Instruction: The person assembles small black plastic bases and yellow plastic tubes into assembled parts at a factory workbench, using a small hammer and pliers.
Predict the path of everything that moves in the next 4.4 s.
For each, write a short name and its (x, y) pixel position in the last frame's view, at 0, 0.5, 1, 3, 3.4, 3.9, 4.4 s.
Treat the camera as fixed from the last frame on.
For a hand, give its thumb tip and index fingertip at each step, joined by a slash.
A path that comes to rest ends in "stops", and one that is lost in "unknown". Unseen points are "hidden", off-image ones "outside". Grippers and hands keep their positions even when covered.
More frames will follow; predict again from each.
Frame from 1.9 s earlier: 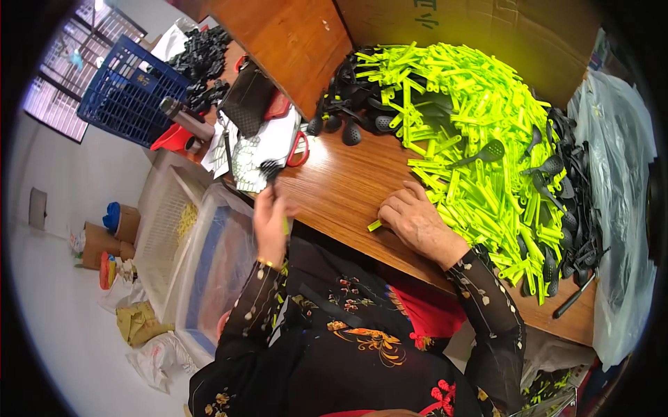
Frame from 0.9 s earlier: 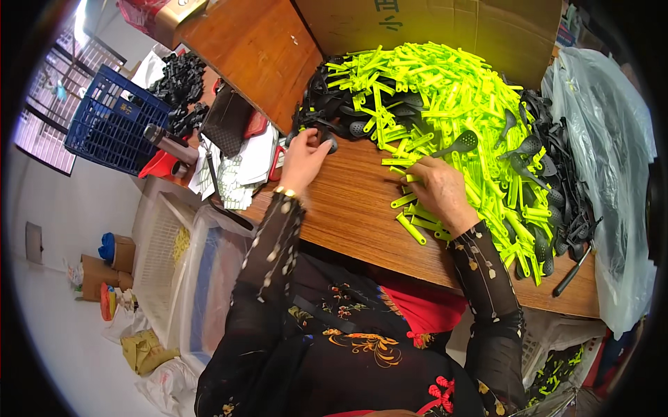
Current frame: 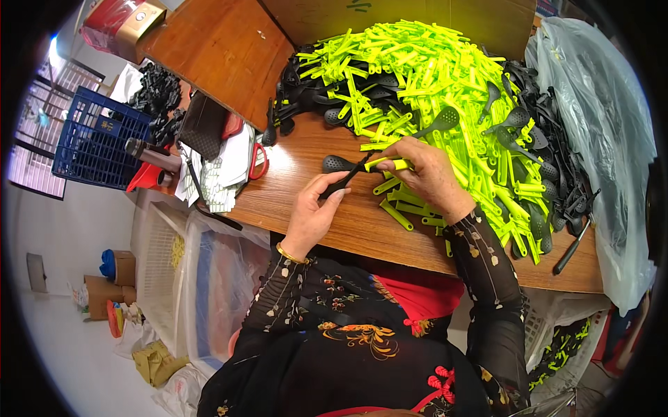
black slotted spoon head: (342, 180) (349, 182) (354, 188) (307, 183) (325, 192) (325, 185) (323, 183)
neon green handle half: (388, 165) (393, 167) (397, 169) (356, 168) (374, 181) (373, 172) (371, 172)
neon green handle half: (397, 215) (397, 215) (397, 215) (399, 237) (379, 181) (373, 170) (371, 170)
left hand: (341, 191)/(346, 173) (340, 193)/(349, 176) (345, 199)/(356, 182) (330, 172)/(331, 160) (351, 184)/(356, 168) (355, 176)/(359, 161) (352, 173)/(357, 159)
right hand: (382, 167)/(386, 160) (387, 173)/(393, 162) (384, 174)/(389, 160) (406, 256)/(408, 235) (391, 186)/(369, 170) (392, 179)/(378, 163) (391, 181)/(380, 169)

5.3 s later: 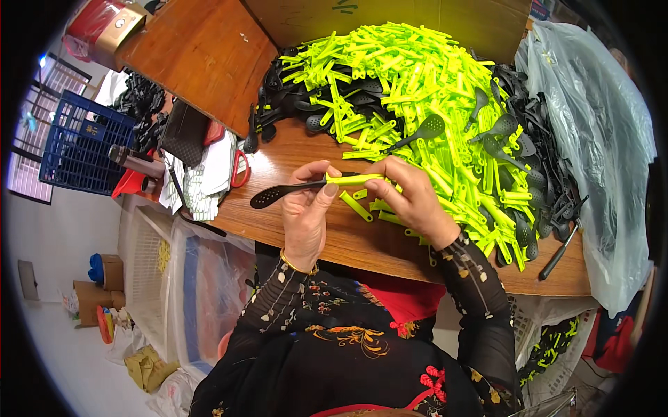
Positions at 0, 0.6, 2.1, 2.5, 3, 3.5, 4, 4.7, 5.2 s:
black slotted spoon head: (319, 174) (319, 174) (330, 170) (337, 178) (348, 194) (349, 198) (351, 207) (354, 203) (348, 219)
neon green handle half: (356, 206) (356, 206) (356, 206) (353, 199) (366, 176) (363, 180) (361, 190) (373, 176) (355, 161)
left hand: (333, 186)/(323, 161) (354, 175)/(349, 147) (339, 175)/(333, 168) (343, 180)/(349, 171) (353, 198)/(354, 174) (355, 203)/(357, 174) (355, 213)/(361, 194) (359, 204)/(368, 197) (356, 186)/(364, 183)
right hand: (367, 185)/(367, 180) (370, 182)/(368, 177) (360, 206)/(361, 204) (365, 196)/(364, 194) (377, 181)/(375, 173) (377, 183)/(375, 177) (373, 196)/(373, 193) (368, 194)/(372, 179) (400, 154)/(400, 141)

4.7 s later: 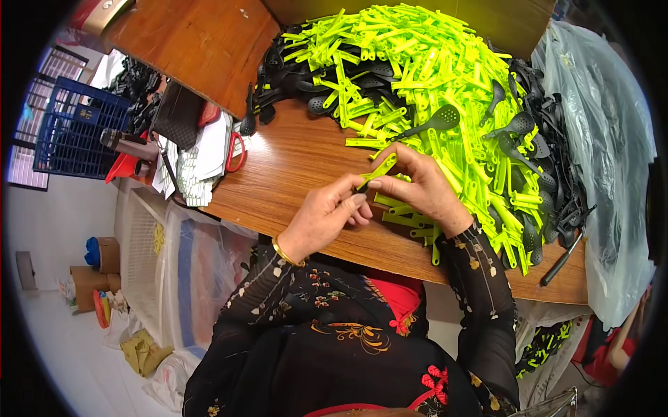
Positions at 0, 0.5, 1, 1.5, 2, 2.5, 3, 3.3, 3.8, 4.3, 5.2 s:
black slotted spoon head: (355, 194) (348, 210) (347, 209) (348, 209) (350, 209) (363, 212) (351, 209) (334, 195) (334, 200) (337, 205) (344, 201)
black slotted spoon head: (437, 121) (432, 119) (422, 121) (410, 132) (390, 137) (390, 137) (390, 137) (390, 137) (390, 137) (407, 131) (375, 142)
neon green handle half: (380, 170) (361, 153) (352, 148) (353, 149) (355, 147) (375, 147) (356, 143) (319, 136) (329, 139) (341, 144) (351, 144)
neon green handle half: hidden hidden hidden hidden hidden (397, 149) (418, 128) hidden hidden hidden hidden
left hand: (361, 196)/(370, 188) (359, 176)/(367, 173) (353, 172)/(362, 167) (355, 173)/(363, 168) (356, 171)/(365, 167) (373, 175)/(381, 167) (358, 169)/(365, 162) (328, 157)/(334, 151) (335, 160)/(341, 157) (343, 169)/(350, 165) (352, 169)/(359, 164)
right hand: (372, 185)/(376, 169) (407, 144)/(408, 130) (419, 143)/(422, 140) (417, 140)/(416, 134) (398, 166)/(389, 162) (395, 153)/(396, 130) (419, 135)/(422, 114) (415, 144)/(406, 134) (405, 164)/(402, 153) (423, 156)/(419, 159) (420, 147)/(409, 145)

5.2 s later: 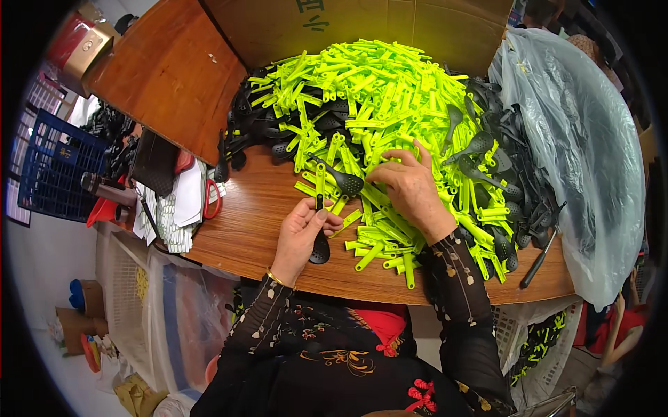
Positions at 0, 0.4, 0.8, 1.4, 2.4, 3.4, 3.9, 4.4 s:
black slotted spoon head: (319, 240) (309, 185) (311, 164) (302, 162) (327, 175) (336, 179) (335, 182) (342, 186)
neon green handle half: (320, 185) (288, 124) (288, 111) (272, 111) (307, 121) (326, 120) (328, 122) (340, 127)
left hand: (324, 209)/(330, 203) (297, 144)/(306, 138) (296, 128)/(304, 122) (281, 127)/(289, 119) (315, 138)/(323, 133) (334, 143)/(342, 138) (335, 146)/(343, 140) (344, 151)/(352, 147)
right hand: (386, 180)/(376, 181) (366, 161)/(366, 161) (362, 148)/(368, 145) (356, 172)/(355, 164) (385, 162)/(381, 159) (392, 134)/(388, 126) (390, 154)/(382, 147) (402, 151)/(391, 136)

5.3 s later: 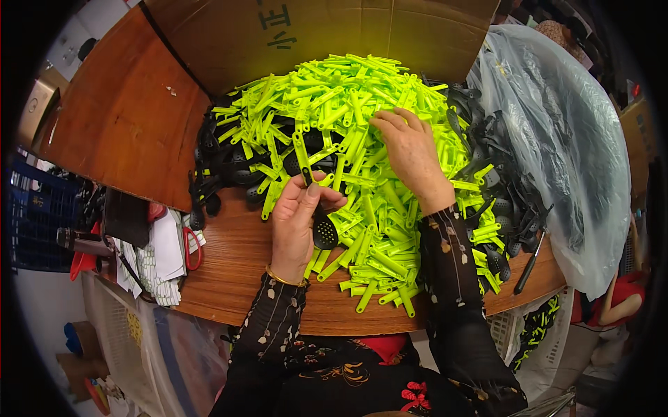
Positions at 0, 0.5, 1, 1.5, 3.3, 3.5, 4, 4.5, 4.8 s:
black slotted spoon head: (322, 222) (333, 232) (336, 235) (336, 228) (347, 243) (343, 243) (343, 243) (334, 230) (336, 232)
neon green handle half: (303, 157) (332, 169) (331, 166) (324, 162) (359, 179) (357, 179) (353, 178) (324, 162) (331, 164)
neon green handle half: hidden hidden hidden (315, 158) (363, 169) (360, 169) (356, 169) (344, 174) (346, 183)
left hand: (312, 185)/(321, 175) (336, 195)/(344, 186) (335, 193)/(344, 181) (335, 191)/(343, 181) (356, 209)/(357, 193) (354, 208)/(356, 194) (353, 206)/(359, 196) (333, 190)/(339, 181) (333, 192)/(337, 184)
right hand: (391, 134)/(377, 120) (396, 144)/(381, 131) (347, 192)/(328, 179) (355, 168)/(336, 152) (357, 154)/(352, 173) (358, 153)/(350, 171) (352, 158)/(345, 172) (347, 176)/(340, 161) (351, 181)/(345, 174)

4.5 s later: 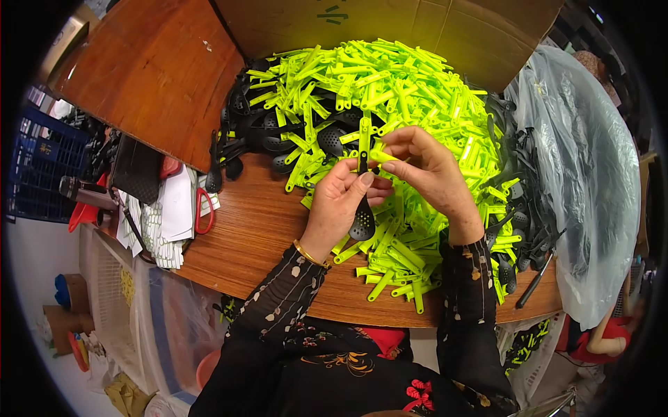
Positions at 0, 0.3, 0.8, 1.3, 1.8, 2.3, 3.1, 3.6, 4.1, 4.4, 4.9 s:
black slotted spoon head: (362, 213) (364, 215) (363, 215) (367, 223) (367, 228) (363, 204) (358, 188) (362, 189) (302, 210) (269, 222) (223, 238)
neon green handle half: (364, 142) (371, 145) (368, 144) (380, 155) (384, 169) (381, 154) (376, 156) (387, 165) (327, 190) (246, 194) (242, 196)
neon green handle half: (384, 157) (383, 167) (414, 153) (393, 160) (388, 164) (384, 152) (378, 154) (389, 162) (328, 189) (247, 192) (243, 194)
left hand: (369, 172)/(375, 165) (369, 174)/(373, 167) (371, 173)/(377, 167) (380, 183)/(384, 174) (384, 188)/(388, 178) (376, 179)/(384, 171) (369, 174)/(374, 153) (372, 183)/(374, 165) (315, 205)/(315, 198) (247, 202)/(241, 192) (313, 194)/(304, 172)
right hand: (387, 160)/(381, 144) (389, 166)/(385, 159) (414, 152)/(411, 113) (398, 155)/(387, 125) (393, 164)/(384, 134) (375, 155)/(383, 116) (363, 171)/(358, 153) (379, 165)/(369, 158) (373, 158)/(355, 161) (470, 231)/(457, 229) (395, 185)/(397, 178)

